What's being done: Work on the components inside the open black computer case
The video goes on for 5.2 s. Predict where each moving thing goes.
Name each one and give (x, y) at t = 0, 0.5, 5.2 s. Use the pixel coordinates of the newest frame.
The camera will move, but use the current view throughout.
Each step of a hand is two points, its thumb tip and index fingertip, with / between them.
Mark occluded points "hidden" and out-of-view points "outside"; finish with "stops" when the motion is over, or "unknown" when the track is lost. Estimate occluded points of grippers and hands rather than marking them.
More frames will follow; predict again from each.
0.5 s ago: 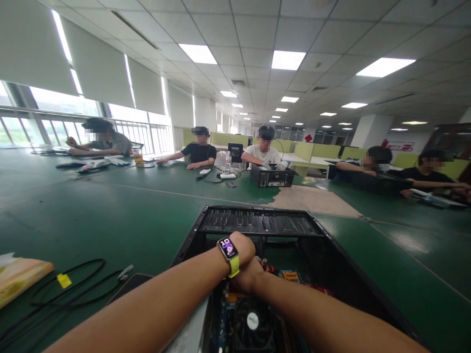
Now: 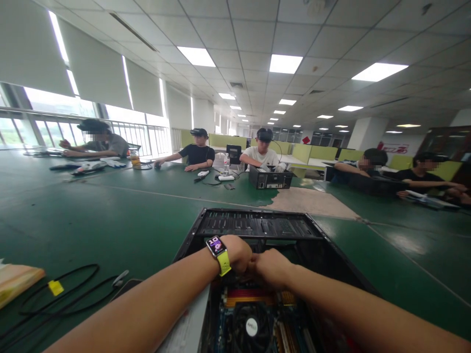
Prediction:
right hand: (254, 278)/(253, 278) (268, 292)/(260, 281) outside

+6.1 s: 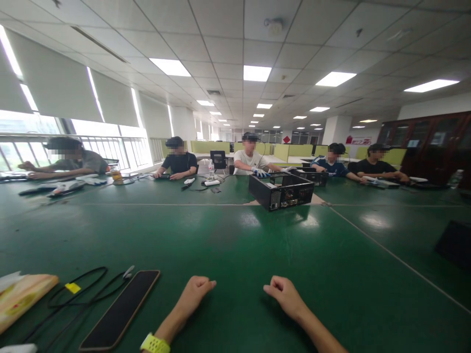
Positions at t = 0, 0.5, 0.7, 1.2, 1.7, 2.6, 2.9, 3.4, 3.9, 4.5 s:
open black computer case with perforated panel: (455, 249) (455, 249) (455, 249) (455, 249) (455, 249) (455, 249) (455, 249) (455, 249) (455, 249) (317, 229)
left hand: (218, 280)/(201, 292) (202, 282)/(190, 292) (206, 282)/(193, 292) (206, 283)/(193, 293) (207, 283)/(194, 294) (208, 284)/(195, 294) (208, 284)/(195, 295) (210, 282)/(209, 288) (183, 266)/(203, 251) (186, 256)/(205, 241)
right hand: (266, 287)/(276, 294) (281, 271)/(291, 282) (287, 271)/(298, 283) (291, 272)/(301, 286) (293, 272)/(302, 286) (292, 273)/(302, 286) (293, 273)/(302, 286) (297, 267)/(292, 272) (316, 260)/(288, 249) (323, 198)/(330, 185)

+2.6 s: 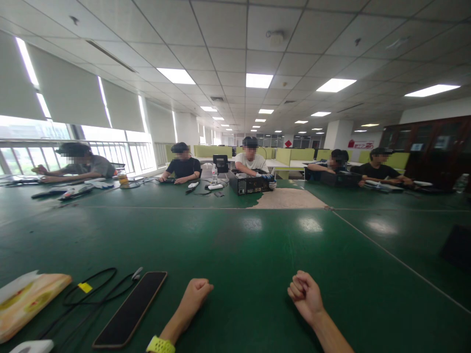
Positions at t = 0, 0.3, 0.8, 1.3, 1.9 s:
open black computer case with perforated panel: (457, 251) (457, 251) (457, 251) (457, 251) (321, 232)
left hand: (215, 285)/(203, 294) (216, 285)/(203, 295) (218, 282)/(216, 289) (193, 267)/(210, 252) (195, 256)/(212, 243)
right hand: (297, 275)/(306, 288) (297, 275)/(307, 288) (302, 268)/(296, 273) (320, 262)/(292, 251) (325, 202)/(332, 189)

